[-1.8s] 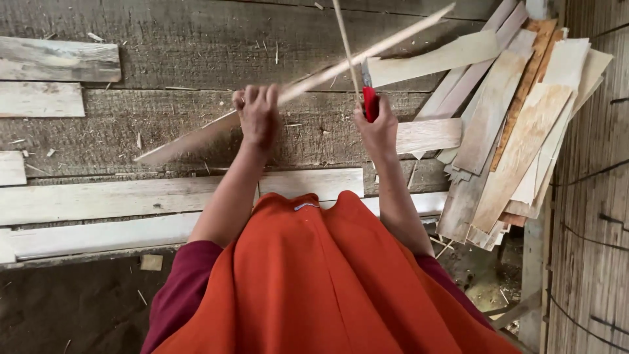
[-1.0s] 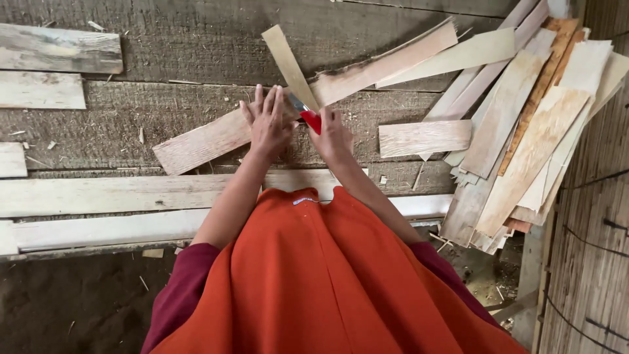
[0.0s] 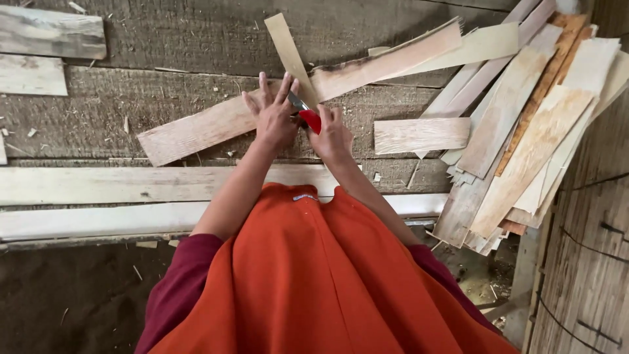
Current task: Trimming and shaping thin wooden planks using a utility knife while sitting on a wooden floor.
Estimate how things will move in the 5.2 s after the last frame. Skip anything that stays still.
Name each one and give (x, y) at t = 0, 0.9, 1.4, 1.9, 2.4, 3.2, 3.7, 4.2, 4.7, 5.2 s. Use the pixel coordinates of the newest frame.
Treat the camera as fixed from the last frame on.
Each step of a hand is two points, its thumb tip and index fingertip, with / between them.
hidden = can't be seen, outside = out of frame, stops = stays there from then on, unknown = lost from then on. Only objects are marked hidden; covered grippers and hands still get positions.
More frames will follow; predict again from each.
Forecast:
red utility knife: (308, 116) (332, 116) (315, 96) (305, 94) (311, 116) (305, 98) (316, 124) (325, 147) (307, 123) (323, 140)
narrow tan wooden strip: (300, 79) (297, 95) (297, 99) (295, 99) (295, 102) (297, 104) stops
long pinkish wooden plank: (216, 124) (211, 123) (209, 127) (207, 130) (207, 131) (207, 132) (204, 134) (202, 134) (202, 132) (207, 135)
left hand: (300, 121)/(297, 81) (301, 115)/(290, 79) (297, 120)/(289, 86) stops
right hand: (307, 127)/(318, 106) (318, 120)/(329, 112) (311, 102)/(318, 100) (300, 102)/(309, 99) (309, 126)/(317, 124) (299, 108)/(306, 103) (280, 92)/(302, 99) (299, 107)/(306, 106) (305, 134)/(313, 131) (312, 135)/(319, 133)

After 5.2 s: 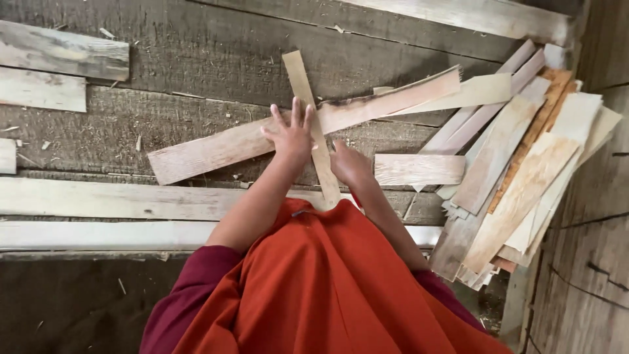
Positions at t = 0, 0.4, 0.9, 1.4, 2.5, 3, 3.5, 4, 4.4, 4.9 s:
red utility knife: (339, 160) (342, 167) (346, 176) hidden (349, 184) (344, 179) (342, 179) (336, 160) (331, 144) (326, 125)
right hand: (330, 154)/(335, 153) (323, 125)/(329, 123) (322, 140)/(329, 138) (334, 165)/(337, 164) (326, 147)/(330, 146) (322, 135)/(327, 133) (315, 141)/(321, 138) (327, 158)/(332, 156) (333, 166)/(335, 162) (322, 132)/(328, 129)

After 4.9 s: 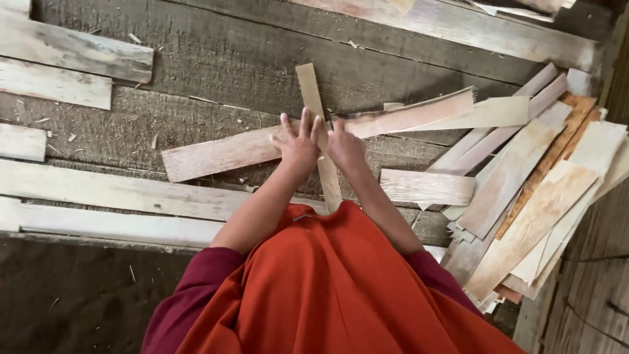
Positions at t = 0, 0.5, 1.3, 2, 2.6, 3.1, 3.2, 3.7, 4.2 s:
red utility knife: (331, 126) (348, 181) (349, 180) (350, 179) (350, 179) (352, 176) (351, 174) (337, 132) hidden
narrow tan wooden strip: (322, 138) (322, 138) (311, 137) (305, 115) (289, 104) (291, 97) (290, 94) (298, 94) (299, 90)
pinkish plank piece with dark bark edge: hidden hidden hidden (414, 115) (451, 113) (421, 98) stops
right hand: (327, 133)/(334, 131) (325, 138)/(331, 135) (339, 171)/(343, 171) (374, 131)/(380, 136) (357, 129)/(381, 124) (343, 184)/(354, 171) (350, 183)/(356, 175) (332, 130)/(337, 128) (325, 144)/(332, 139)

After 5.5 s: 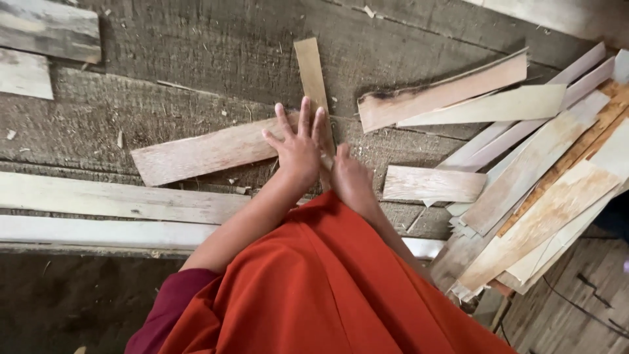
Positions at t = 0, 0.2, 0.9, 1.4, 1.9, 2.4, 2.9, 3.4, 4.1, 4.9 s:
red utility knife: hidden hidden (383, 195) (356, 181) stops
narrow tan wooden strip: (321, 116) (324, 116) (356, 111) (312, 143) stops
long pinkish wooden plank: (228, 148) (229, 145) (246, 146) (209, 139) (217, 131) (122, 96) outside outside outside outside
left hand: (307, 153)/(321, 112) (313, 152)/(321, 110) (298, 149)/(310, 115) (285, 162)/(301, 120) (279, 173)/(268, 178) (168, 123)/(174, 121) (88, 66)/(98, 60) (30, 24)/outside (29, 17)/outside (38, 20)/outside
right hand: (334, 158)/(340, 153) (339, 167)/(347, 166) (342, 161)/(360, 136) (342, 157)/(346, 141) (344, 144)/(350, 129) (265, 128)/(277, 105) (168, 91)/(150, 48) (156, 44)/(131, 1) (161, 41)/(139, 1) (155, 41)/outside

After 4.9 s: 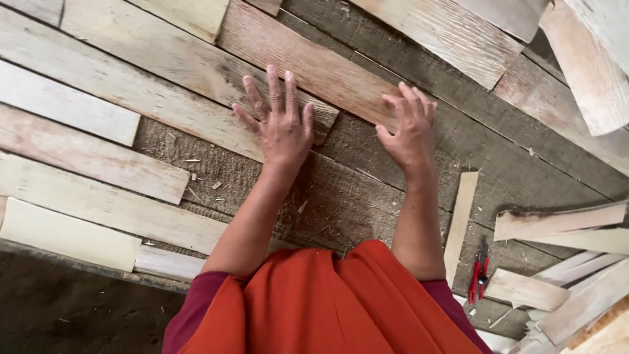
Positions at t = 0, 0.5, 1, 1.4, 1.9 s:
red utility knife: (479, 273) (479, 273) (479, 273) (505, 240) (518, 252)
long pinkish wooden plank: (310, 71) (324, 70) hidden hidden hidden
left hand: (308, 102)/(286, 72) (344, 129)/(332, 99) (412, 226)/(431, 204) (451, 263)/(481, 243) (441, 265)/(470, 242)
right hand: (380, 128)/(385, 100) (383, 136)/(389, 116) (420, 213)/(427, 205) (476, 245)/(488, 238) (487, 248)/(497, 239)

